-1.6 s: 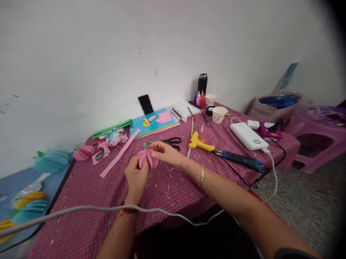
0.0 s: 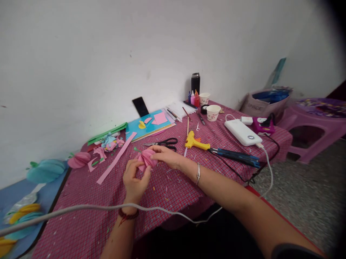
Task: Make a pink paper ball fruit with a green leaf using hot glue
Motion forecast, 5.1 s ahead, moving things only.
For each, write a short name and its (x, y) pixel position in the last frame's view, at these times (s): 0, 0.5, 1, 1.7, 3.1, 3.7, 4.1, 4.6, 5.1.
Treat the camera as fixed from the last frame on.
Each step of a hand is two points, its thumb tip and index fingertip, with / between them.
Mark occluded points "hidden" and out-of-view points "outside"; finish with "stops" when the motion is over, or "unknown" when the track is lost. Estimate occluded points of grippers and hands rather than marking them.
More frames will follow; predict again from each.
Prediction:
right hand: (148, 158)/(145, 155) (151, 157)/(148, 155) (150, 157)/(150, 157) (151, 154)/(152, 153) (149, 156)/(153, 152) (151, 159)/(150, 161) (148, 159)/(157, 163) (153, 158)/(156, 161) (149, 160)/(151, 165)

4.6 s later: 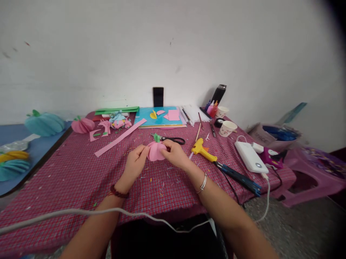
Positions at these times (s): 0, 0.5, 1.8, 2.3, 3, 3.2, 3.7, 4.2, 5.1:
pink paper fruit with green leaf: (156, 150) (153, 147) (152, 149) (153, 150) (152, 149) (155, 149) (152, 149) stops
left hand: (150, 149)/(151, 156) (153, 154)/(157, 155) (149, 150)/(148, 148) (146, 150)/(149, 152) (149, 151)/(143, 138) (149, 151)/(152, 147) (148, 149)/(145, 147) (152, 152)/(151, 155) (147, 148)/(144, 151)
right hand: (160, 150)/(163, 154) (157, 151)/(157, 156) (159, 150)/(159, 138) (157, 153)/(158, 152) (159, 151)/(157, 148) (158, 149)/(158, 148) (157, 151)/(155, 150) (154, 157)/(151, 156) (159, 146)/(158, 141)

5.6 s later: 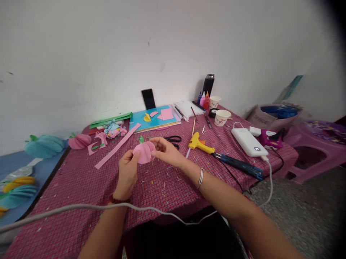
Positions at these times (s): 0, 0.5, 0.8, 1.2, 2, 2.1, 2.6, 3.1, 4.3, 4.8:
left hand: (141, 151)/(141, 156) (144, 152)/(137, 149) (144, 154)/(143, 153) (142, 152)/(143, 155) (140, 154)/(141, 156) (142, 156)/(141, 158) (144, 156)/(144, 159) (147, 156)/(145, 160) (146, 156)/(145, 162) (146, 159)/(143, 165)
right hand: (149, 154)/(149, 143) (149, 158)/(147, 143) (151, 157)/(146, 143) (152, 159)/(142, 147) (153, 160)/(142, 148) (154, 158)/(144, 145) (152, 155)/(154, 159) (151, 153)/(157, 158) (154, 156)/(147, 155) (155, 157)/(146, 152)

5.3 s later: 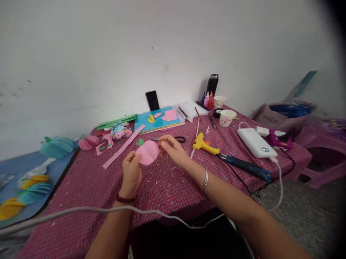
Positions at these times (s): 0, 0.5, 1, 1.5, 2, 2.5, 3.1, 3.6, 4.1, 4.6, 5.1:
pink paper fruit with green leaf: (147, 152) (149, 154) (155, 154) (152, 154) (152, 154) (155, 156) (152, 156) (153, 156) (154, 155) (151, 155) (151, 153)
left hand: (143, 154)/(141, 158) (145, 155)/(143, 158) (154, 157)/(151, 157) (147, 154)/(146, 155) (150, 155)/(148, 155) (154, 157)/(153, 159) (151, 157)/(149, 160) (143, 153)/(148, 158) (146, 155)/(149, 157) stops
right hand: (160, 144)/(158, 143) (156, 154)/(155, 144) (154, 158)/(153, 142) (155, 158)/(155, 150) (156, 158)/(153, 155) (158, 150)/(161, 156) (155, 157)/(159, 158) (158, 157)/(160, 159) (158, 154)/(160, 156) (159, 151)/(155, 149) (156, 153)/(163, 159)

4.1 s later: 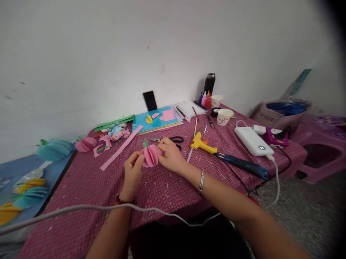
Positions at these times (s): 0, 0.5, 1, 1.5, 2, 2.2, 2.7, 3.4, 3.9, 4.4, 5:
left hand: (144, 155)/(146, 158) (146, 155)/(147, 158) (146, 156)/(148, 157) (148, 157)/(149, 160) (147, 155)/(149, 154) (147, 156)/(146, 160) (147, 155)/(148, 160) (133, 158)/(134, 153) (142, 154)/(144, 151) (134, 157)/(144, 159) (152, 166)/(146, 155)
right hand: (155, 154)/(158, 156) (157, 151)/(153, 149) (154, 153)/(161, 159) (154, 151)/(157, 158) (156, 151)/(159, 158) (155, 154)/(158, 159) (155, 154)/(153, 157) (154, 151)/(158, 151) stops

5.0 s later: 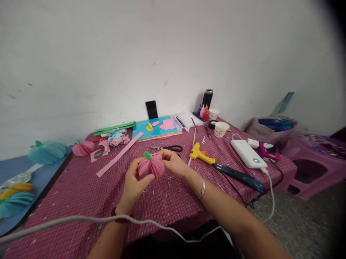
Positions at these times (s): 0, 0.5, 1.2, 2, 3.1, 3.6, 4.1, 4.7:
pink paper fruit with green leaf: (151, 166) (148, 163) (148, 166) (149, 168) (153, 165) (155, 168) (160, 162) (151, 165)
left hand: (153, 173)/(147, 162) (145, 164)/(143, 165) (149, 165)/(144, 162) (151, 166)/(148, 161) (156, 168)/(154, 161) (152, 163)/(155, 166) (158, 176)/(160, 161) (148, 165)/(147, 166)
right hand: (155, 163)/(158, 161) (156, 160)/(152, 150) (154, 165)/(151, 163) (152, 167)/(155, 166) (153, 163)/(155, 162) (154, 163)/(155, 166) (158, 157)/(158, 159) (161, 151)/(155, 157)

